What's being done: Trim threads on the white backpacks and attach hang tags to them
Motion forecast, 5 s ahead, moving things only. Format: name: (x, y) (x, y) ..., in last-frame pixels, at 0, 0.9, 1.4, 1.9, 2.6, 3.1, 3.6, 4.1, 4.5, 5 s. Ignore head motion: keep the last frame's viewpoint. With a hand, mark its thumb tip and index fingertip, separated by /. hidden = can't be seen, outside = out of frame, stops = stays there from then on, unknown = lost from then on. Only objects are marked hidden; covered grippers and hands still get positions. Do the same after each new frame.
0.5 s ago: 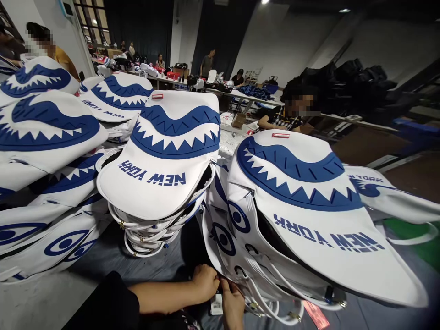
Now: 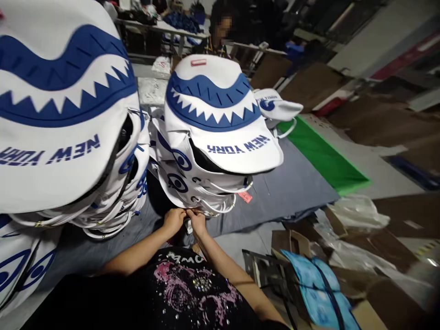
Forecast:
dark red hang tag: hidden (178, 235) (181, 235) (184, 237) (189, 234) (191, 234) (190, 236) (184, 236) (179, 235) (173, 234)
dark red hang tag: (245, 195) (245, 195) (245, 195) (245, 195) (245, 195) (245, 195) (245, 191) (246, 211) (226, 211) (193, 212)
left hand: (184, 213)/(186, 215) (183, 214)/(184, 215) (184, 214)/(186, 214) (186, 217)/(186, 215) (188, 220)/(187, 217) (189, 220)/(187, 222) (192, 218)/(190, 221) (205, 222)/(205, 221) (215, 219)/(217, 221) (179, 204)/(185, 207)
right hand: (187, 208)/(186, 210) (187, 210)/(188, 211) (187, 210)/(189, 211) (187, 212)/(191, 214) (189, 213)/(194, 215) (193, 216)/(197, 218) (251, 177)/(250, 180) (255, 205)/(256, 210) (210, 226)/(207, 228) (196, 209)/(195, 201)

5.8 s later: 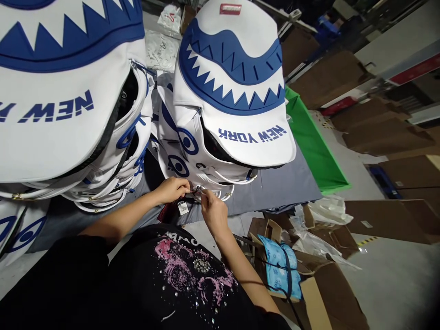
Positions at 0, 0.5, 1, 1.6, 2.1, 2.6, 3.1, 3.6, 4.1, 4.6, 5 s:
dark red hang tag: (196, 193) (195, 195) (198, 195) (193, 207) (192, 211) (191, 212) (191, 210) (190, 213) (183, 212) (175, 211) (176, 216)
left hand: (188, 189)/(188, 193) (178, 192)/(180, 188) (190, 192)/(195, 194) (196, 195)/(199, 196) (193, 198)/(195, 200) (193, 201)/(190, 201) (191, 199)/(187, 200) (189, 198)/(188, 199) (189, 196)/(189, 200) (193, 199)/(193, 198) (194, 201)/(189, 196)
right hand: (204, 196)/(200, 197) (197, 201)/(199, 204) (207, 197)/(209, 201) (202, 189)/(203, 194) (199, 190)/(199, 194) (197, 193)/(198, 197) (195, 194)/(196, 198) (195, 193)/(195, 197) (196, 193)/(196, 198) (194, 194)/(199, 198) (195, 196)/(200, 201)

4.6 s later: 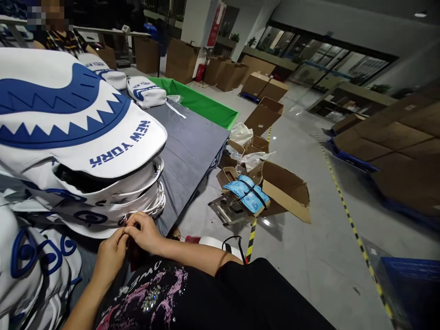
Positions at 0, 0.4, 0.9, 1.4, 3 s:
dark red hang tag: (133, 254) (144, 257) (149, 258) (149, 257) hidden
left hand: (127, 234)/(131, 231) (129, 235)/(127, 233) (136, 235)/(131, 234) (137, 236)/(135, 235) unknown
right hand: (125, 229)/(130, 230) (128, 229)/(133, 230) (132, 230)/(137, 231) (133, 231)/(139, 232) (237, 171)/(235, 173)

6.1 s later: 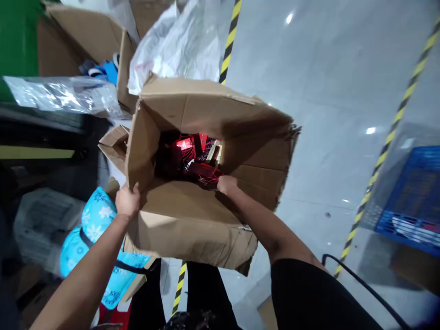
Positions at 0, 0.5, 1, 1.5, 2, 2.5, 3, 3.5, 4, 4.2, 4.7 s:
bunch of red hang tags: (204, 174) outside hidden outside outside outside outside outside outside stops
left hand: (137, 183)/(134, 184) (89, 315)/(95, 287) outside outside outside outside outside outside unknown
right hand: (219, 185)/(219, 186) outside unknown

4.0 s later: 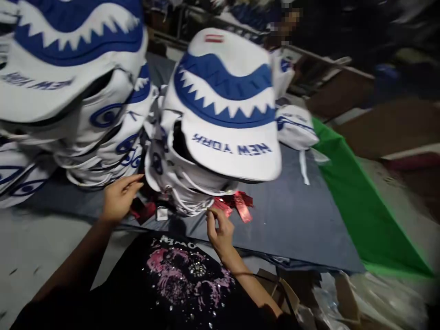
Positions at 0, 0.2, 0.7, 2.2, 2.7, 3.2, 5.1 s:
dark red hang tag: (137, 205) hidden hidden (155, 178) (158, 181) (156, 179) hidden
left hand: (141, 185)/(142, 179) (137, 183)/(142, 180) (150, 164)/(155, 162) unknown
right hand: (210, 214)/(205, 211) (174, 211)/(172, 202) (165, 173)/(167, 168) (158, 165)/(162, 172) (163, 167)/(162, 170) (164, 167)/(165, 173) unknown

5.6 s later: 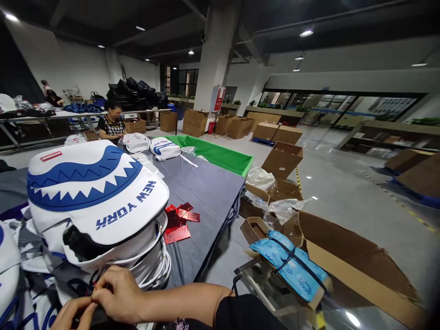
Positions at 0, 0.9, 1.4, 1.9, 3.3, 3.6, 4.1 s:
dark red hang tag: (100, 316) outside outside outside (96, 304) hidden hidden
right hand: (93, 297)/(95, 298) (91, 294)/(95, 295) (96, 291)/(97, 297) (94, 293)/(96, 301) (170, 271)/(167, 271) (206, 255)/(204, 252) (187, 208)/(187, 210)

